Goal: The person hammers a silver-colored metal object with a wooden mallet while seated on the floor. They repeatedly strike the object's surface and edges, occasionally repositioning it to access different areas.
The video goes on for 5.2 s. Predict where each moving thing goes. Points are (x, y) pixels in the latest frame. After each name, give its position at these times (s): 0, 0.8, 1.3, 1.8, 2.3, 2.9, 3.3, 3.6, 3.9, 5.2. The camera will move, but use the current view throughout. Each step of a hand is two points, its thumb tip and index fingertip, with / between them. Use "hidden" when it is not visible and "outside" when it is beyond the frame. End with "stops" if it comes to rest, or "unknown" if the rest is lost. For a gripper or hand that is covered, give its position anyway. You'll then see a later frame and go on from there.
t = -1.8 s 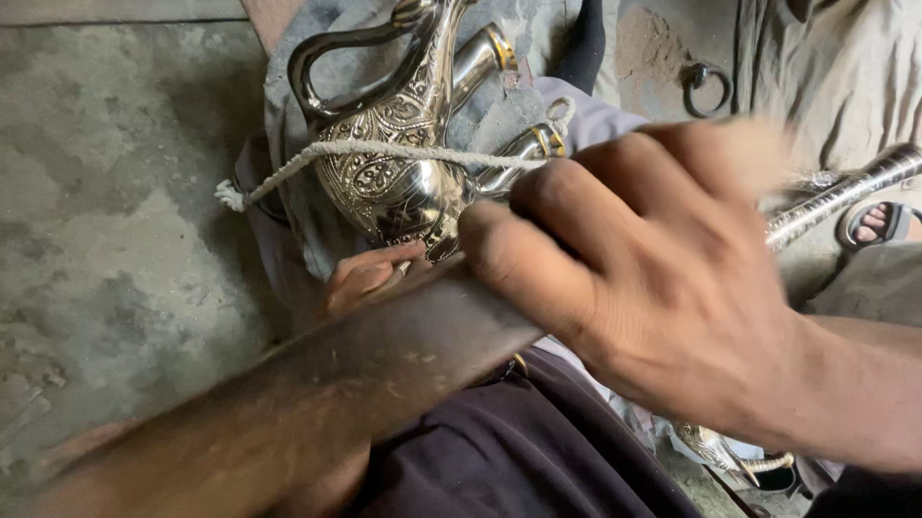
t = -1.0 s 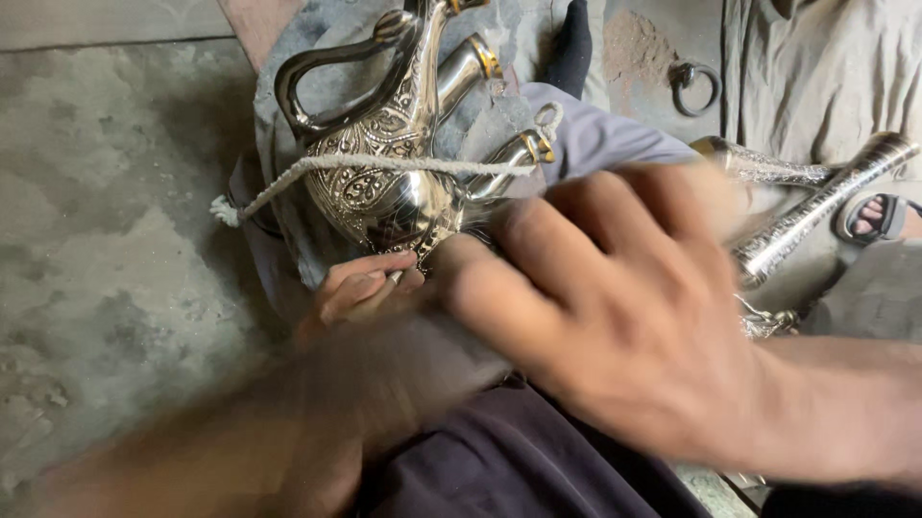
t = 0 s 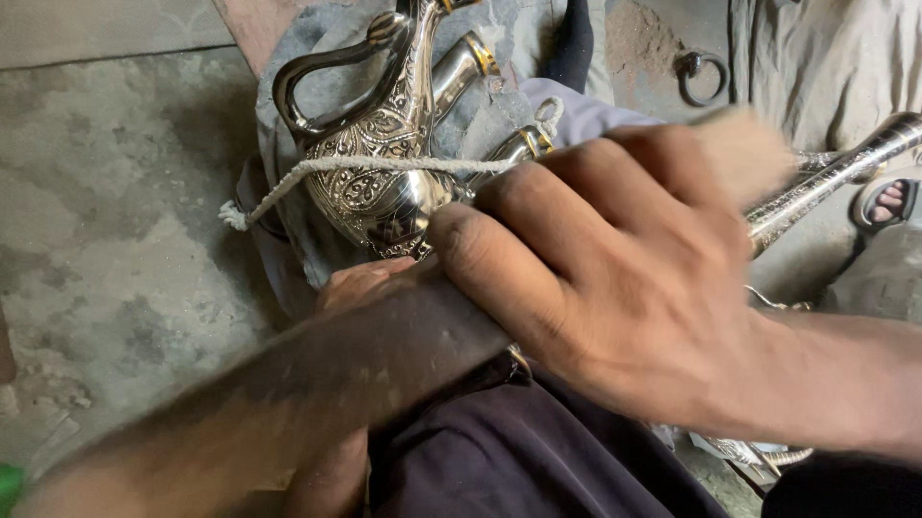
wooden mallet: (403, 345) (401, 336) (451, 289) (421, 255) (409, 271) (390, 305) (401, 316) (384, 311) (465, 256) (318, 392)
right hand: (487, 276)/(470, 222) (482, 258)/(457, 215) (527, 224)/(541, 191) (514, 195)/(508, 127) (460, 197)/(482, 147) (489, 194)/(479, 170) (501, 245)/(490, 209) (511, 252)/(478, 195) (503, 224)/(524, 196) (433, 293)/(416, 227)

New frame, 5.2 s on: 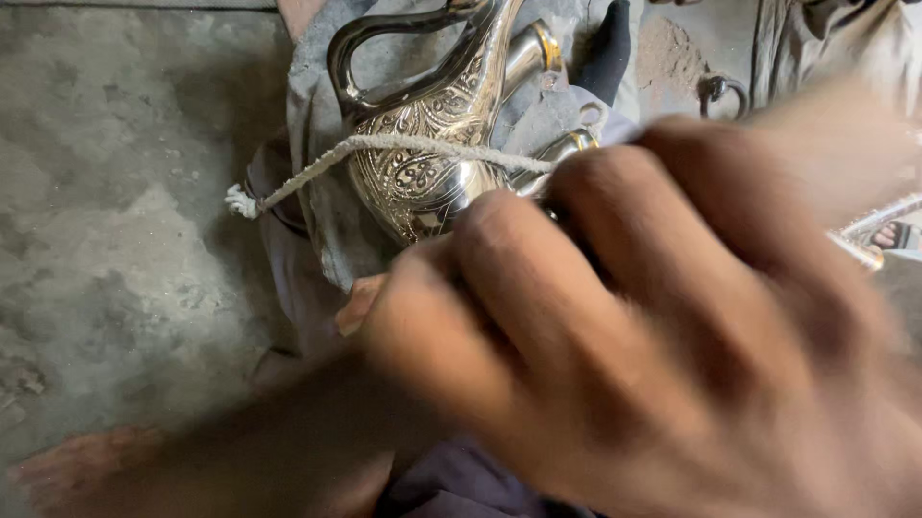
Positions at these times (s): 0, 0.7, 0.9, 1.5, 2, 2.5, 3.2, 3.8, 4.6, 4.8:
wooden mallet: (375, 403) (370, 393) (406, 366) (472, 267) (495, 303) (503, 287) (634, 273) (547, 296) (602, 226) (539, 104)
left hand: (688, 279)/(721, 250) (696, 273)/(727, 244) (684, 275)/(716, 247) (426, 295)/(430, 275) (417, 298)/(421, 279) (421, 292)/(423, 273) (419, 287)/(421, 267) (427, 280)/(429, 260) (471, 280)/(444, 232) (492, 230)/(480, 204)
right hand: (508, 297)/(501, 221) (515, 287)/(516, 190) (527, 286)/(535, 188) (603, 254)/(602, 114) (599, 245)/(630, 152) (633, 240)/(625, 165) (662, 265)/(645, 176) (670, 248)/(678, 88) (650, 193)/(652, 130) (712, 175)/(728, 65)

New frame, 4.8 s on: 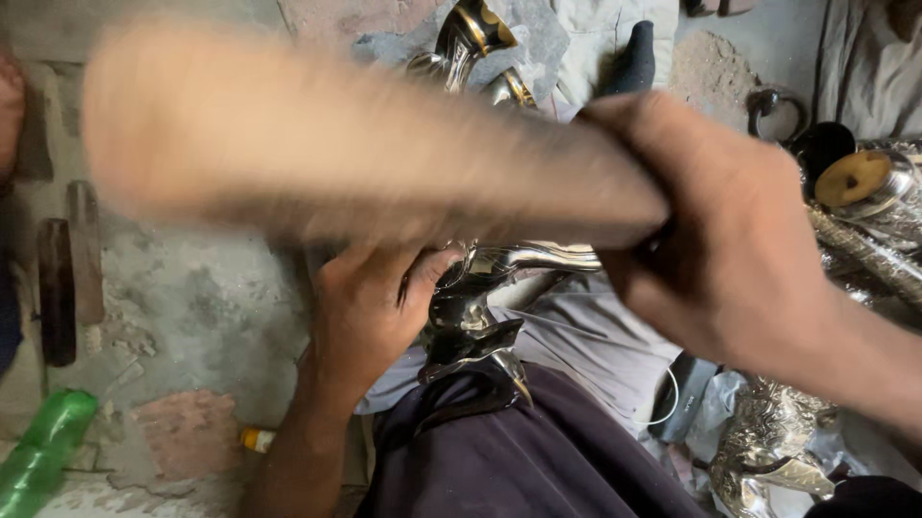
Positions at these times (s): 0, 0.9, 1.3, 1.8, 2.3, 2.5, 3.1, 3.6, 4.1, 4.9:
wooden mallet: (447, 165) (459, 215) (458, 218) (454, 233) (488, 203) (488, 154) (558, 239) (736, 135) (609, 254) (699, 243)
small metal chisel: hidden hidden hidden hidden hidden hidden hidden (496, 184) (521, 204) hidden
left hand: (452, 257)/(437, 236) (433, 268)/(417, 251) (423, 274)/(409, 253) (424, 289)/(416, 266) (430, 274)/(418, 254) (424, 282)/(419, 258) (420, 243)/(401, 199) (488, 225)/(488, 177) (487, 231)/(514, 212) (490, 239)/(516, 206)
right hand: (618, 224)/(599, 135) (618, 207)/(570, 126) (617, 210)/(596, 148) (575, 225)/(567, 143) (635, 215)/(634, 140) (609, 197)/(618, 108) (663, 281)/(669, 187) (677, 259)/(716, 197) (635, 330)/(661, 269) (643, 315)/(689, 265)

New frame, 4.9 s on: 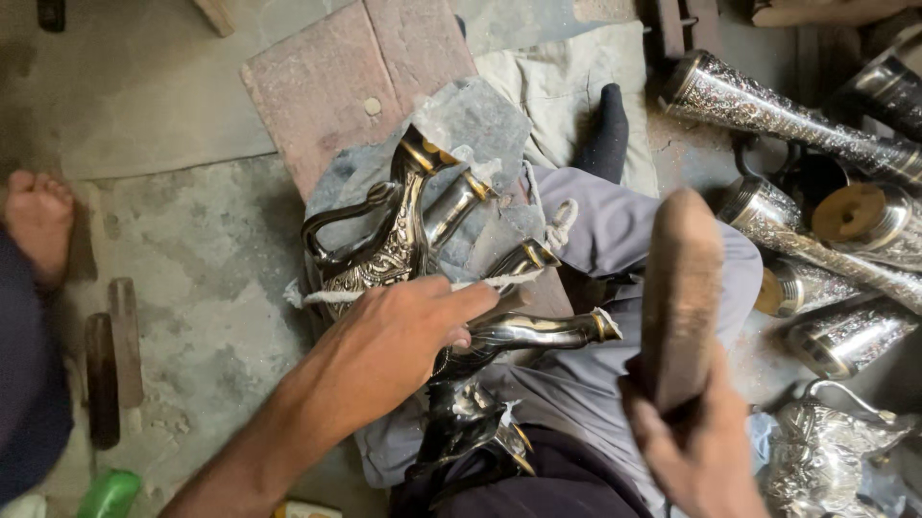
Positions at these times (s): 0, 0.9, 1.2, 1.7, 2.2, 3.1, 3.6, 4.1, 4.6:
wooden mallet: (680, 309) (641, 259) (527, 195) (476, 338) (594, 295) (569, 252) (668, 207) (527, 216) (615, 252)
small metal chisel: hidden (374, 300) (383, 297) hidden hidden hidden (422, 322) (415, 321) hidden
left hand: (465, 333)/(487, 298) (417, 312)/(392, 299) (426, 310)/(393, 299) (416, 324)/(395, 318) (419, 328)/(391, 322) (448, 323)/(421, 298) (446, 332)/(424, 305) (439, 333)/(419, 316) (444, 334)/(417, 317)
right hand: (632, 386)/(674, 331) (640, 325)/(671, 262) (610, 284)/(621, 191) (565, 321)/(543, 249) (593, 260)/(579, 246) (648, 284)/(637, 208) (623, 283)/(629, 218) (632, 273)/(637, 215) (661, 239)/(652, 230)

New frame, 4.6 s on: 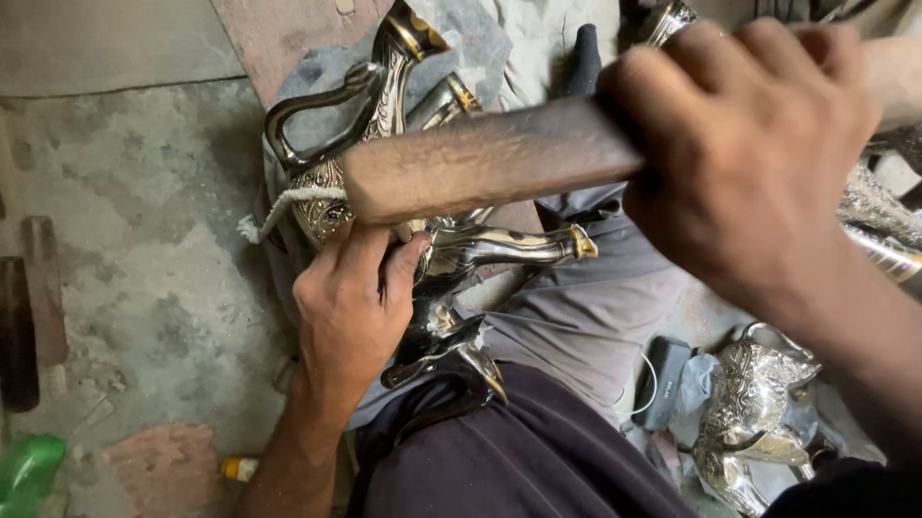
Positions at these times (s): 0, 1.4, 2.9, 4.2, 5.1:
wooden mallet: (605, 137) (684, 241) (552, 300) (705, 190) (618, 202)
small metal chisel: hidden (252, 302) (381, 297) (346, 223) (419, 193)
engraved silver animal figurine: (406, 233) (406, 233) (386, 240) (361, 221) (389, 125)
left hand: (424, 236)/(397, 214) (295, 306)/(263, 293) (384, 293)/(384, 280) (388, 234)/(357, 209) (426, 232)/(421, 178)
right hand: (648, 125)/(645, 102) (642, 271)/(665, 254) (599, 297)/(594, 226) (660, 265)/(703, 207) (643, 237)/(655, 166)

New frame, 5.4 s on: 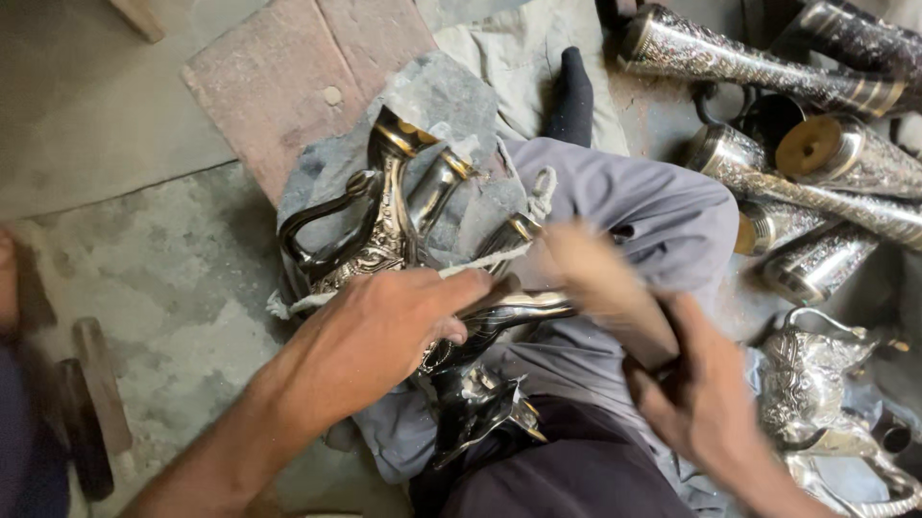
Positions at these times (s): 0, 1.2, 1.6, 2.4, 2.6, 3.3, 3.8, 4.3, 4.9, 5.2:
wooden mallet: (619, 302) (657, 326) (671, 336) (534, 234) (453, 205) (569, 195) (600, 339) (609, 353) (647, 305) (587, 286)
small metal chisel: (487, 298) (501, 305) (507, 317) (375, 295) (371, 298) (418, 272) (489, 298) (502, 282) (493, 287) (461, 275)
left hand: (461, 317)/(482, 284) (459, 334)/(482, 297) (451, 323)/(493, 305) (411, 303)/(376, 287) (407, 306)/(379, 300) (435, 302)/(419, 259) (458, 312)/(476, 305) (470, 317)/(496, 272) (446, 298)/(484, 275) (447, 301)/(452, 263)
right hand: (632, 360)/(648, 300) (643, 384)/(660, 335) (616, 375)/(643, 347) (633, 265)/(620, 170) (590, 240)/(560, 126) (645, 250)/(633, 163) (619, 395)/(627, 336) (599, 402)/(615, 360) (610, 363)/(639, 315) (639, 345)/(644, 280)

